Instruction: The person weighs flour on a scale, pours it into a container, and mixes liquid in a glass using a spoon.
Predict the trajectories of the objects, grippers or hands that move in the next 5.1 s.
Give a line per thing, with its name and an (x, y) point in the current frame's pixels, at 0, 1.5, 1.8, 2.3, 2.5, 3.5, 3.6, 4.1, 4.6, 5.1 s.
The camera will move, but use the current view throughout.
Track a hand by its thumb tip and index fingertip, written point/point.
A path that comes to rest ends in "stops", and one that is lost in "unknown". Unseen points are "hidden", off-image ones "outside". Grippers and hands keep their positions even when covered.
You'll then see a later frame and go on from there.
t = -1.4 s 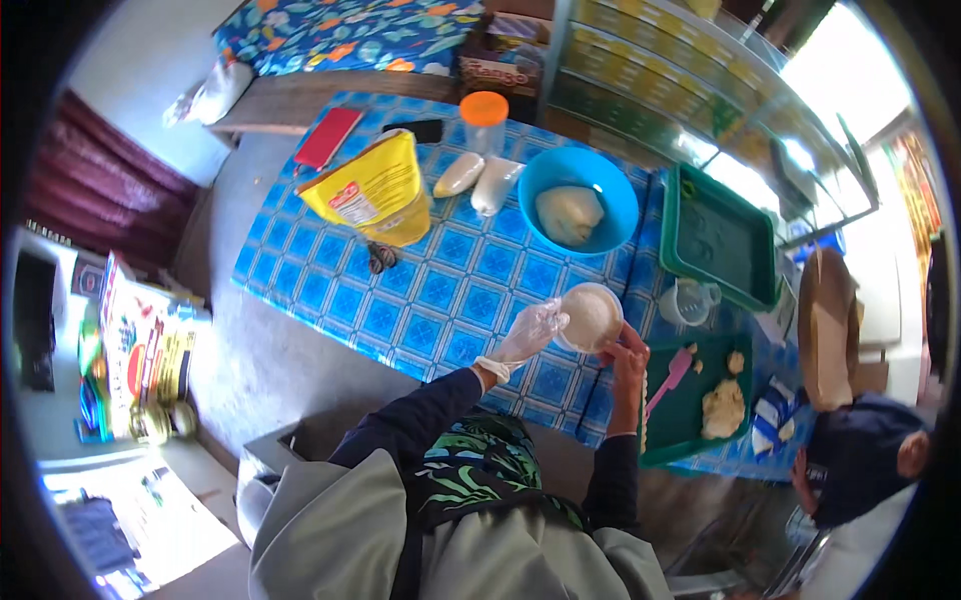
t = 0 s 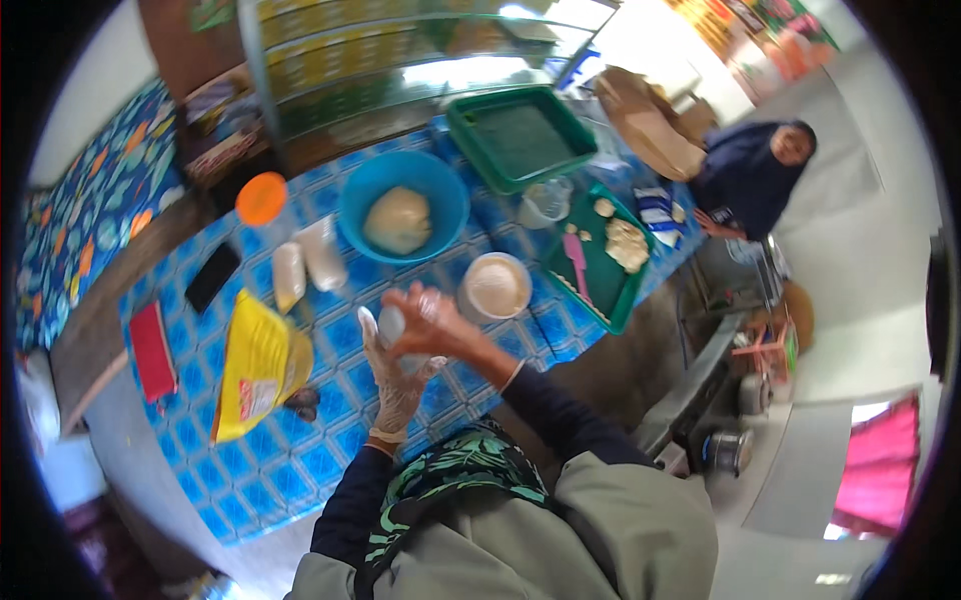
pink spatula: (577, 259) (577, 259) (577, 259) (577, 259) (577, 259) (577, 259) (577, 259) (561, 260) (558, 158) (484, 216)
clear plastic jar: (399, 339) (408, 361) stops
clear round plastic lid: (392, 324) (549, 349) (510, 343) stops
left hand: (436, 361)/(372, 322) (429, 393)/(371, 383) (446, 394)/(371, 400) (428, 413)/(395, 401) (447, 414)/(449, 415) (548, 358)/(536, 357) (553, 347)/(540, 346) (561, 337)/(553, 336) (537, 382)/(525, 378) (511, 416)/(502, 411)
right hand: (394, 353)/(388, 297) (536, 364)/(555, 331) (512, 374)/(519, 349) (588, 293)/(593, 279) (637, 275)/(644, 264) (636, 227)/(634, 219) (637, 249)/(636, 246) (566, 286)/(568, 287) (574, 168)/(569, 160) (523, 230)/(514, 224)

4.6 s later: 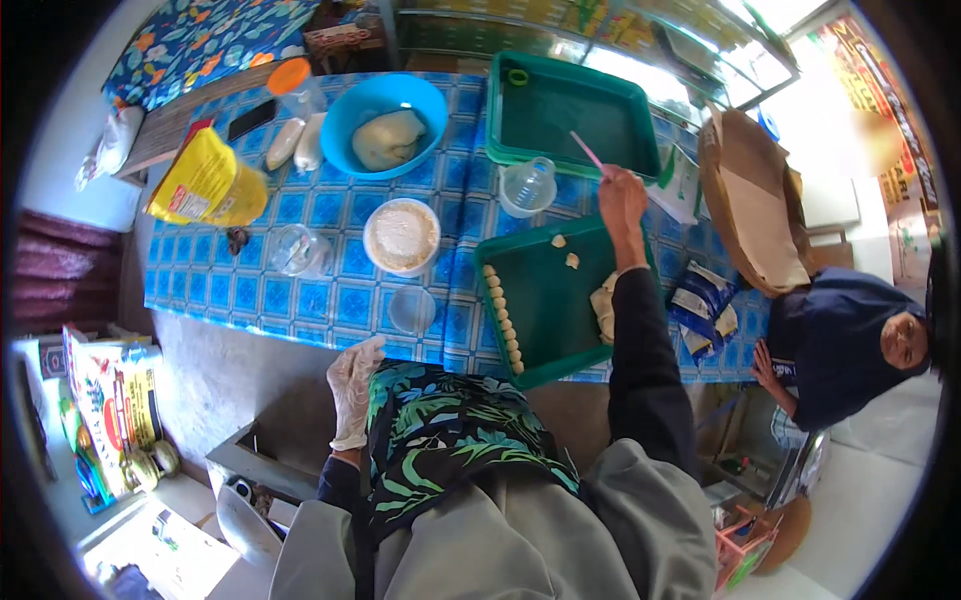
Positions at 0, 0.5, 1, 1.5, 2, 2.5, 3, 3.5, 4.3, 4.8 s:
pink spatula: (590, 154) (413, 156) (409, 161) (410, 172) (399, 168) stops
left hand: (366, 351)/(375, 345) (325, 360)/(335, 354) (263, 329)/(276, 328) (283, 305)/(294, 307) (357, 328)/(367, 331) (386, 385)/(388, 382) (521, 480)/(517, 471) (565, 490)/(553, 479) (527, 508)/(520, 500) (375, 398)/(378, 393)
right hand: (606, 177)/(606, 165) (449, 191)/(443, 179) (432, 157)/(433, 161) (437, 199)/(459, 179) (452, 534)/(458, 542) outside outside outside (561, 521)/(566, 513) (468, 397)/(467, 387)

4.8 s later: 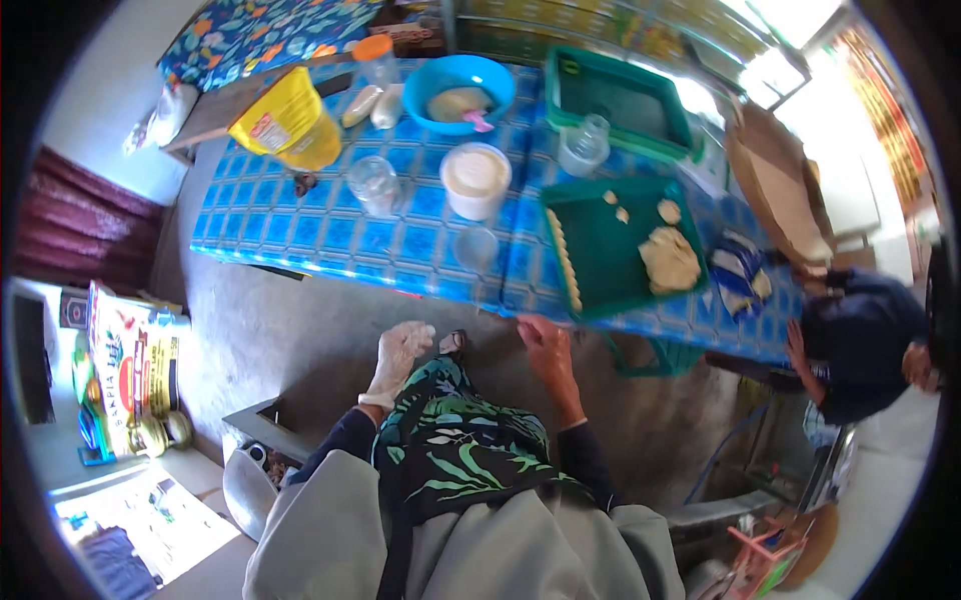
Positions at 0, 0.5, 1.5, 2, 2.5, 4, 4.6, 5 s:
clear plastic jar: (374, 184) (374, 184) (397, 209) (405, 225) (392, 215) (384, 196) stops
small clear and pink sachet: hidden hidden (382, 181) (402, 209) hidden (506, 176) stops
left hand: (427, 330)/(430, 329) (375, 217)/(345, 202) (390, 188)/(411, 188) (394, 196)/(413, 201) (370, 193)/(395, 201) (493, 193)/(502, 192) (490, 202)/(499, 184) (496, 209)/(503, 181)
right hand: (523, 331)/(522, 323) (412, 195)/(412, 185) (403, 184)/(395, 177) (403, 211)/(411, 207) (381, 207)/(385, 194) (509, 192)/(509, 192) (498, 182)/(509, 189) (507, 185)/(514, 193)

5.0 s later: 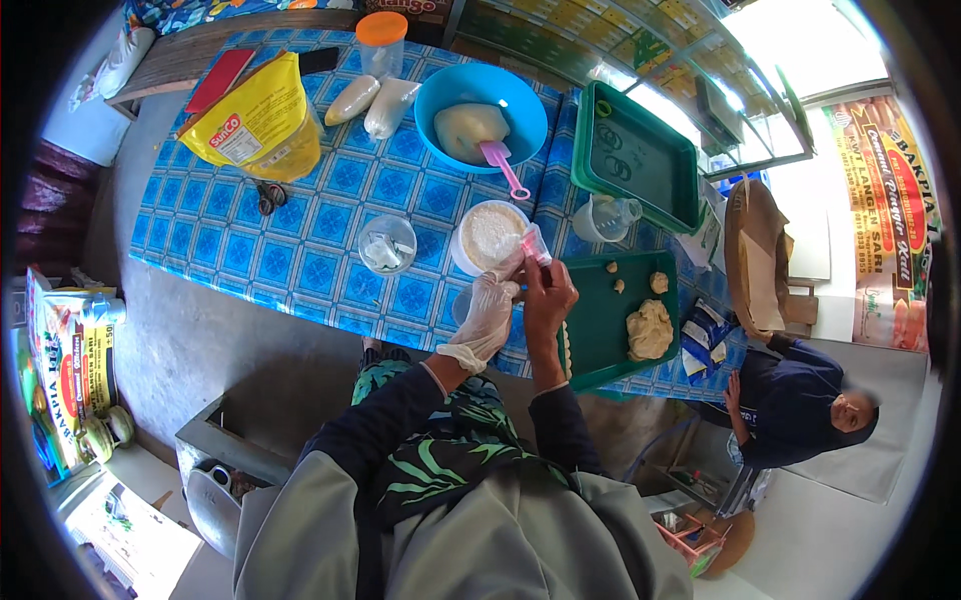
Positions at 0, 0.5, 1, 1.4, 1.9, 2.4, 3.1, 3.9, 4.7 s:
small clear and pink sachet: (530, 246) (518, 237) (526, 235) (511, 247) (504, 245) (520, 244) (510, 230) (546, 250) (543, 257)
left hand: (519, 289)/(527, 253) (512, 288)/(516, 250) (515, 284)/(523, 250) (507, 298)/(517, 265) (500, 272)/(511, 255) (515, 285)/(524, 255) (509, 273)/(516, 245) (340, 349)/(417, 221) (386, 226)/(416, 210)
right hand: (532, 261)/(537, 270) (519, 250)/(524, 257) (532, 250)/(539, 260) (520, 265)/(524, 268) (507, 261)/(515, 260) (525, 258)/(526, 260) (515, 245)/(523, 257) (542, 262)/(533, 265) (530, 264)/(524, 265)

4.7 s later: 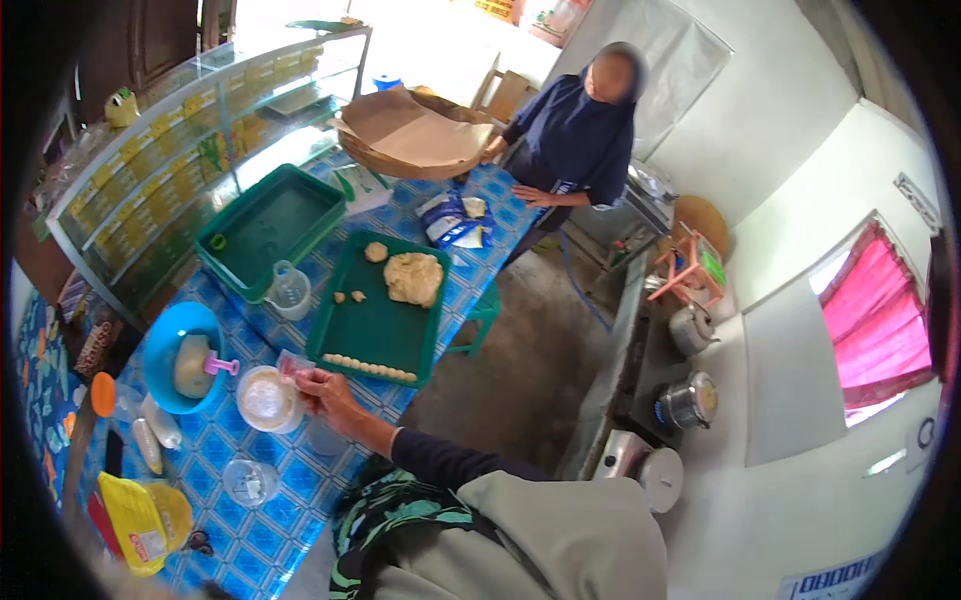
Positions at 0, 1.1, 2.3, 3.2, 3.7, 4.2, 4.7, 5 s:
small clear and pink sachet: (294, 366) (250, 476) (239, 478) stops
left hand: (208, 489)/(208, 462) (234, 489)/(229, 479) (255, 490)/(236, 476) (243, 481)/(240, 480) (247, 478)/(222, 470) (244, 481)/(231, 474) (277, 504)/(221, 488) (278, 477)/(219, 479)
right hand: (296, 380)/(296, 385) (249, 487)/(236, 474) (244, 465)/(239, 464) (294, 436)/(282, 427) (248, 463)/(242, 461) (241, 467)/(238, 460) (262, 478)/(253, 476) (259, 487)/(249, 488)

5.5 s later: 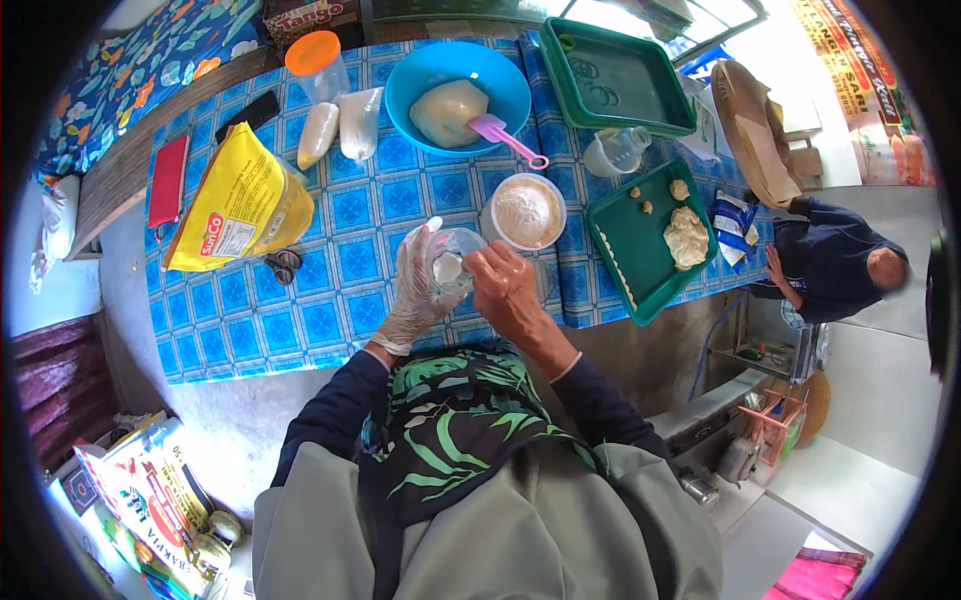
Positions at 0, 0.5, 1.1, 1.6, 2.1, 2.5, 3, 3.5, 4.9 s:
clear plastic jar: (453, 262) (483, 271) (505, 279) (512, 281) (506, 275) (502, 271) (497, 262) (469, 255) (494, 257)
small pale plastic spoon: hidden (490, 289) (517, 320) (536, 303) (534, 292) (529, 294) (528, 281) (566, 232) (502, 283)
left hand: (470, 285)/(426, 225) (497, 294)/(471, 240) (529, 299)/(501, 253) (532, 299)/(509, 258) (528, 293)/(502, 250) (526, 290)/(497, 247) (519, 282)/(487, 239) (496, 276)/(453, 232) (510, 277)/(480, 229)
right hand: (475, 273)/(471, 268) (502, 286)/(511, 283) (532, 316)/(537, 317) (548, 302)/(560, 296) (557, 288)/(569, 284) (554, 286)/(566, 279) (560, 275)/(571, 270) (601, 238)/(611, 237) (516, 298)/(518, 294)

